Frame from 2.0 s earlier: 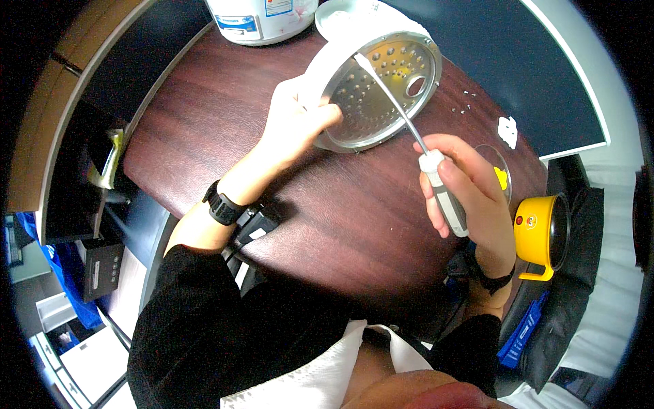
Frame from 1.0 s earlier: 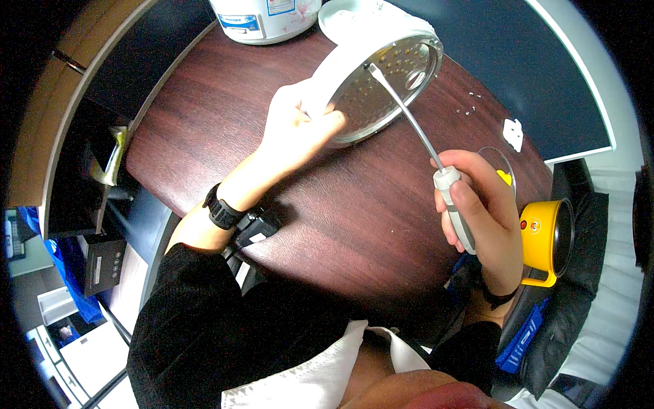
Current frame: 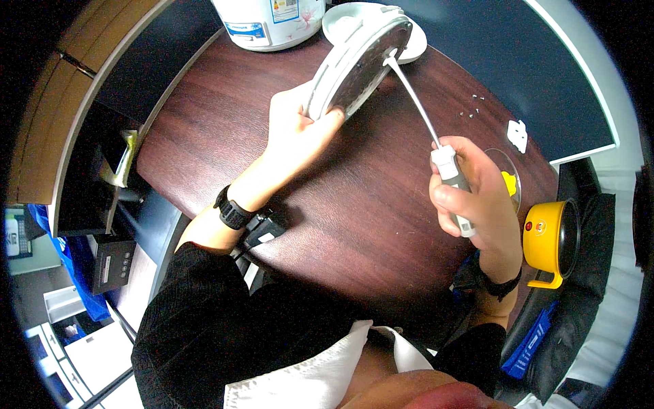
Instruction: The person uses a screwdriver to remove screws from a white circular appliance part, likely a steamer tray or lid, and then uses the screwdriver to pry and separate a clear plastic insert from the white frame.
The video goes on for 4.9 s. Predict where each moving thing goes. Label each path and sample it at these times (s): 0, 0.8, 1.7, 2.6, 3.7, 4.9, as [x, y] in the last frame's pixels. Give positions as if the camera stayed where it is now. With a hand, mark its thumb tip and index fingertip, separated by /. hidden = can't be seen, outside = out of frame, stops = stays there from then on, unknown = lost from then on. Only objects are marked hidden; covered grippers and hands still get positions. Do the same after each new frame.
white round cooker lid with dimpled metal plate: [360, 67] [361, 71] [364, 73] [432, 93] [471, 124] [467, 112]
screwdriver with grey and white handle: [438, 146] [427, 143] [437, 142] [488, 201] [507, 234] [508, 216]
left hand: [338, 112]/[340, 94] [334, 108]/[326, 109] [337, 111]/[329, 110] [391, 124]/[391, 117] [430, 132]/[431, 120] [430, 119]/[423, 111]
right hand: [437, 181]/[427, 150] [439, 173]/[448, 149] [450, 173]/[458, 151] [483, 237]/[506, 220] [503, 264]/[507, 254] [511, 246]/[498, 242]

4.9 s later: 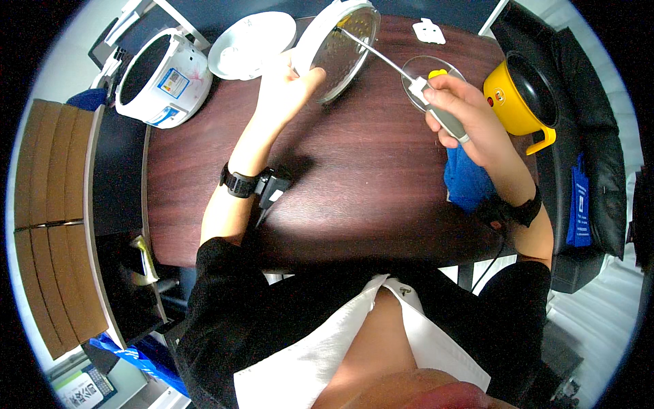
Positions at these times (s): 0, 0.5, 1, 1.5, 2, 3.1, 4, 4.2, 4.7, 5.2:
left hand: [320, 72]/[315, 72] [318, 77]/[316, 75] [333, 53]/[313, 26] [326, 55]/[315, 32] [328, 57]/[312, 32] [325, 59]/[309, 32] [326, 58]/[311, 32] [326, 59]/[311, 32] [328, 57]/[315, 28] [332, 58]/[323, 30]
right hand: [429, 93]/[424, 100] [428, 89]/[422, 102] [422, 88]/[419, 92] [423, 90]/[419, 100] [431, 93]/[427, 106] [430, 98]/[422, 110] [427, 98]/[424, 102] [425, 97]/[425, 99] [427, 94]/[437, 86] [433, 96]/[434, 98]

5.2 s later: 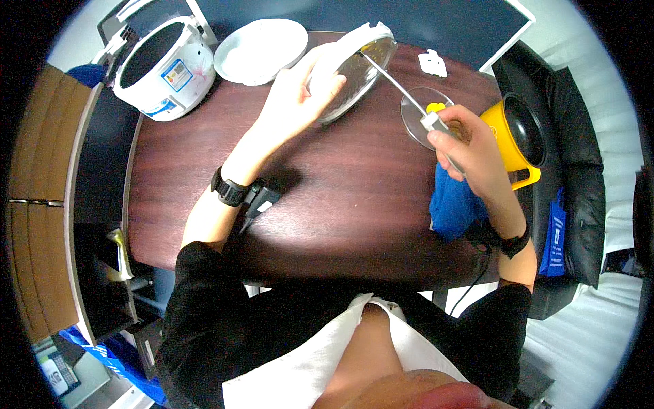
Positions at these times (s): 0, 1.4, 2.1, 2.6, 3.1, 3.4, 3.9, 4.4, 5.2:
white round cooker lid with dimpled metal plate: [353, 72] [346, 80] [404, 101] [392, 109] [310, 64] [292, 67] [289, 56] [289, 59] [286, 67]
screwdriver with grey and white handle: [422, 111] [416, 108] [427, 94] [474, 137] [430, 161] [403, 161] [338, 164] stops
left hand: [343, 81]/[338, 51] [334, 125]/[326, 80] [378, 151]/[388, 126] [367, 151]/[376, 133] [301, 85]/[289, 73] [276, 77]/[275, 67] [265, 75]/[265, 66] [272, 76]/[271, 65] [267, 100]/[261, 102]
right hand: [434, 130]/[434, 132] [428, 127]/[421, 139] [431, 117]/[426, 126] [470, 154]/[473, 147] [428, 179]/[432, 164] [379, 175]/[373, 153] [233, 294]/[232, 275] [208, 252]/[213, 248] [272, 229]/[294, 210]

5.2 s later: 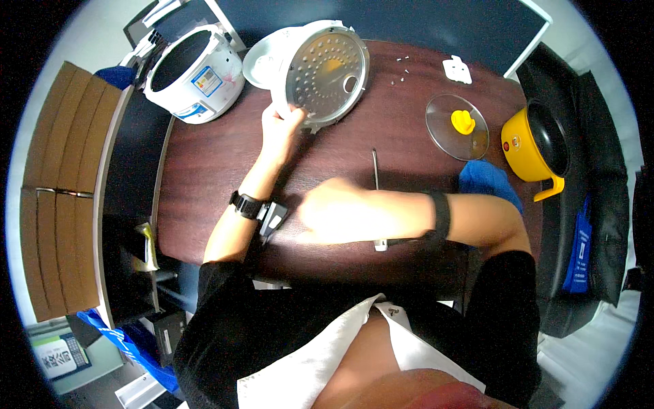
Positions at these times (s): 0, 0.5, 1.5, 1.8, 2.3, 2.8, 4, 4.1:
white round cooker lid with dimpled metal plate: [323, 77] [303, 103] [309, 113] [310, 112] [310, 113] [309, 116] [303, 115] [302, 115]
screwdriver with grey and white handle: [377, 186] [366, 197] [402, 89] [396, 89] [400, 93] [396, 91] [382, 95] [381, 95]
left hand: [303, 110]/[297, 111] [294, 140]/[289, 143] [289, 154]/[283, 159] [291, 154]/[283, 157] [293, 151]/[287, 162] [300, 163]/[291, 130] [294, 161]/[286, 133] [294, 162]/[285, 133]
right hand: [303, 242]/[325, 224] [383, 225]/[402, 216] [427, 110]/[433, 105] [420, 108]/[427, 99] [424, 112]/[432, 99] [421, 112]/[426, 91] [402, 107]/[414, 101] [401, 110]/[412, 103]

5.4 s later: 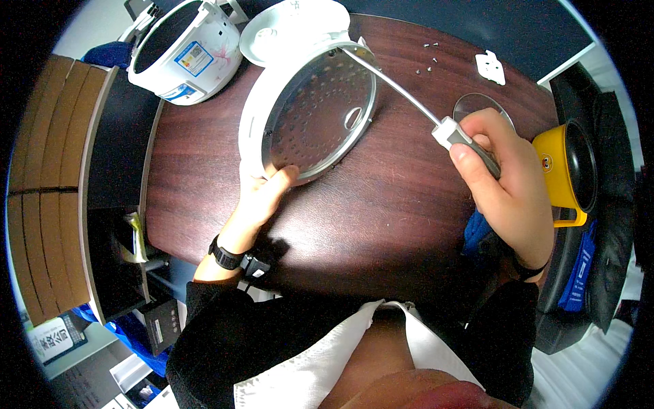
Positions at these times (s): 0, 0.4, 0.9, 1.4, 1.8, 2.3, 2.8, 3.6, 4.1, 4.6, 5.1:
white round cooker lid with dimpled metal plate: [310, 110] [311, 111] [312, 110] [312, 112] [308, 110] [304, 110] [295, 103] [300, 106] [301, 107] [300, 105] [288, 103]
screwdriver with grey and white handle: [434, 121] [431, 125] [432, 126] [431, 129] [434, 127] [426, 130] [410, 103] [414, 110] [420, 113] [427, 114] [415, 103]
left hand: [291, 174]/[278, 132] [292, 175]/[288, 138] [294, 173]/[291, 140] [293, 172]/[290, 141] [292, 175]/[286, 136] [292, 174]/[289, 156] [289, 159]/[273, 173] [288, 162]/[286, 143] [288, 165]/[287, 143] [290, 170]/[273, 187] [282, 171]/[268, 189]
right hand: [461, 147]/[466, 143] [456, 149]/[462, 149] [455, 154]/[466, 149] [454, 155]/[465, 152] [458, 153]/[464, 152] [449, 155]/[458, 155] [437, 107]/[422, 132] [436, 139]/[436, 130] [440, 141]/[440, 131] [447, 136]/[455, 125] [441, 117]/[427, 132]

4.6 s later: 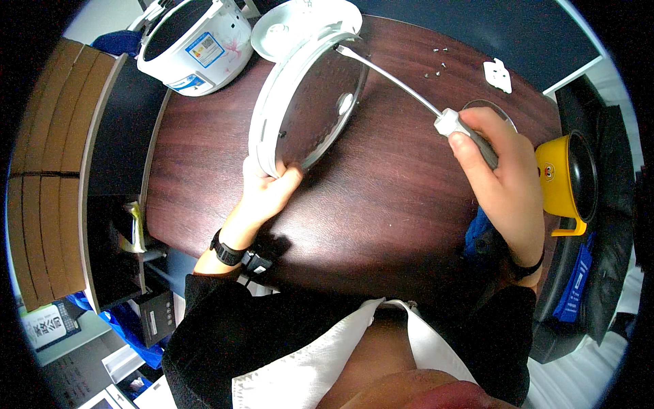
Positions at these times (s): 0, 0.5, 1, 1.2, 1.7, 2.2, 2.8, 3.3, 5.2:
screwdriver with grey and white handle: [436, 112] [425, 102] [436, 101] [441, 105] [436, 112] [436, 111] [435, 112] [440, 115] [431, 103]
left hand: [295, 165]/[277, 181] [287, 165]/[272, 183] [291, 164]/[285, 134] [293, 162]/[291, 144] [293, 160]/[283, 172] [295, 160]/[293, 152] [294, 159]/[291, 138] [291, 167]/[286, 137] [289, 168]/[279, 126]
right hand: [455, 135]/[463, 125] [450, 116]/[436, 131] [455, 122]/[459, 122] [460, 124]/[461, 123] [456, 134]/[460, 133] [456, 133]/[461, 132] [455, 133]/[459, 131] [462, 134]/[458, 129] [443, 133]/[448, 132]

